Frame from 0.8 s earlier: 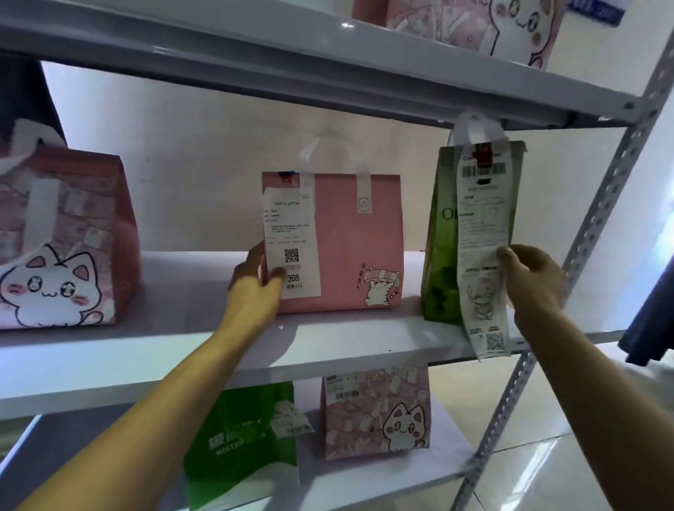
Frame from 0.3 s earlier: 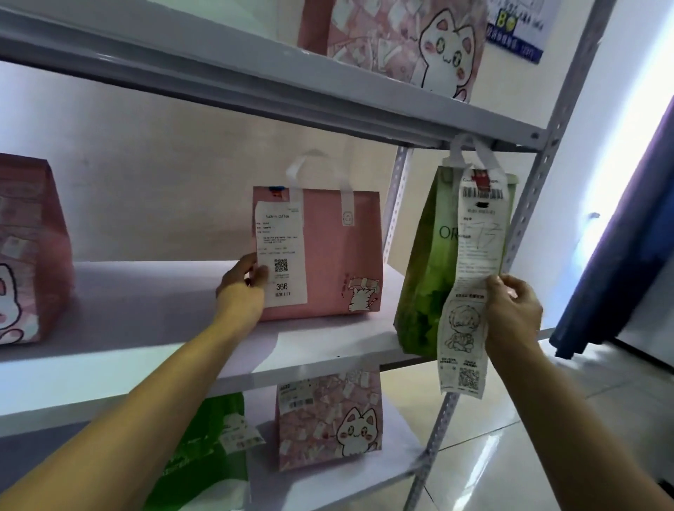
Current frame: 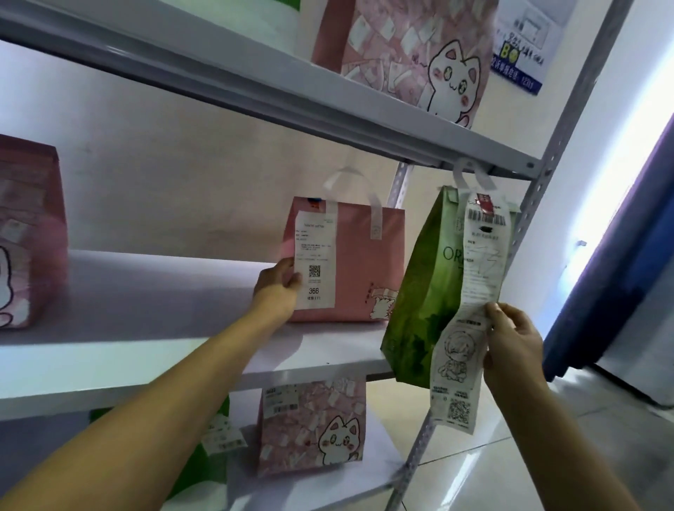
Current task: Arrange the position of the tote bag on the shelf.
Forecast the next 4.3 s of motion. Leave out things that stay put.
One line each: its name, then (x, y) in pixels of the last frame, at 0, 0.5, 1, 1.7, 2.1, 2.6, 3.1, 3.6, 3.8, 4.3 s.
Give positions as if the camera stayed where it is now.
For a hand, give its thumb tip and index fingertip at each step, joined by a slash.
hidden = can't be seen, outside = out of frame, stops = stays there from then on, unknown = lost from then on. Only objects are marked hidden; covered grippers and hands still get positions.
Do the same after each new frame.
tall green bag with long receipt: (453, 290) (370, 284) (276, 253) (225, 245) (225, 232) (218, 219) (238, 210) stops
green Mister Pizza bag: (195, 464) (195, 464) (195, 464) (195, 464) (195, 464) (195, 464) (195, 464) (195, 464) (195, 464) (131, 478)
left hand: (297, 273)/(300, 260) (289, 311)/(302, 290) (196, 309)/(198, 271) (202, 309)/(179, 268) (208, 293)/(188, 254) (187, 295)/(182, 272) (173, 342)/(168, 304) outside/(79, 489) outside/(85, 501) outside/(84, 492)
right hand: (489, 302)/(486, 303) (404, 297)/(403, 302) (284, 259)/(282, 262) (228, 301)/(224, 276) (227, 289)/(226, 275) (233, 295)/(229, 289) (259, 356)/(248, 354) (242, 465)/(239, 456) (222, 492)/(223, 470) (184, 492)/(191, 467)

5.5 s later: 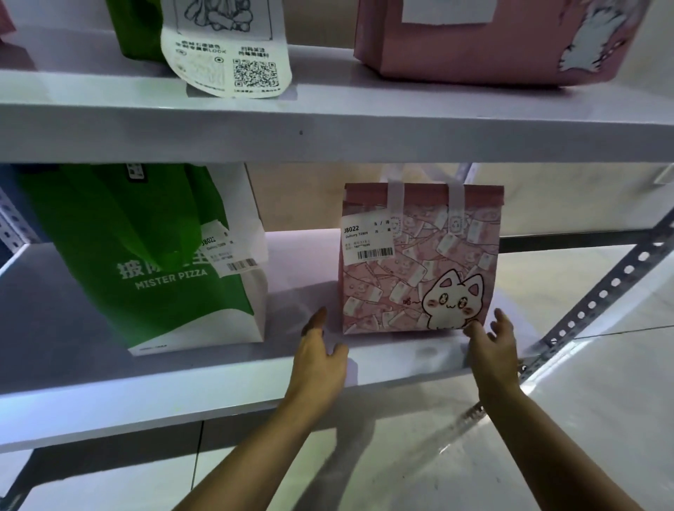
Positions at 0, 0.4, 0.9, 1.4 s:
small pink patterned cat bag: (419, 259) (400, 255) (410, 255) (410, 255)
left hand: (341, 340)/(327, 303) (342, 345)/(333, 302) (370, 314)/(371, 271) outside
right hand: (468, 319)/(491, 310) (448, 322)/(449, 302) (484, 290)/(500, 268) outside

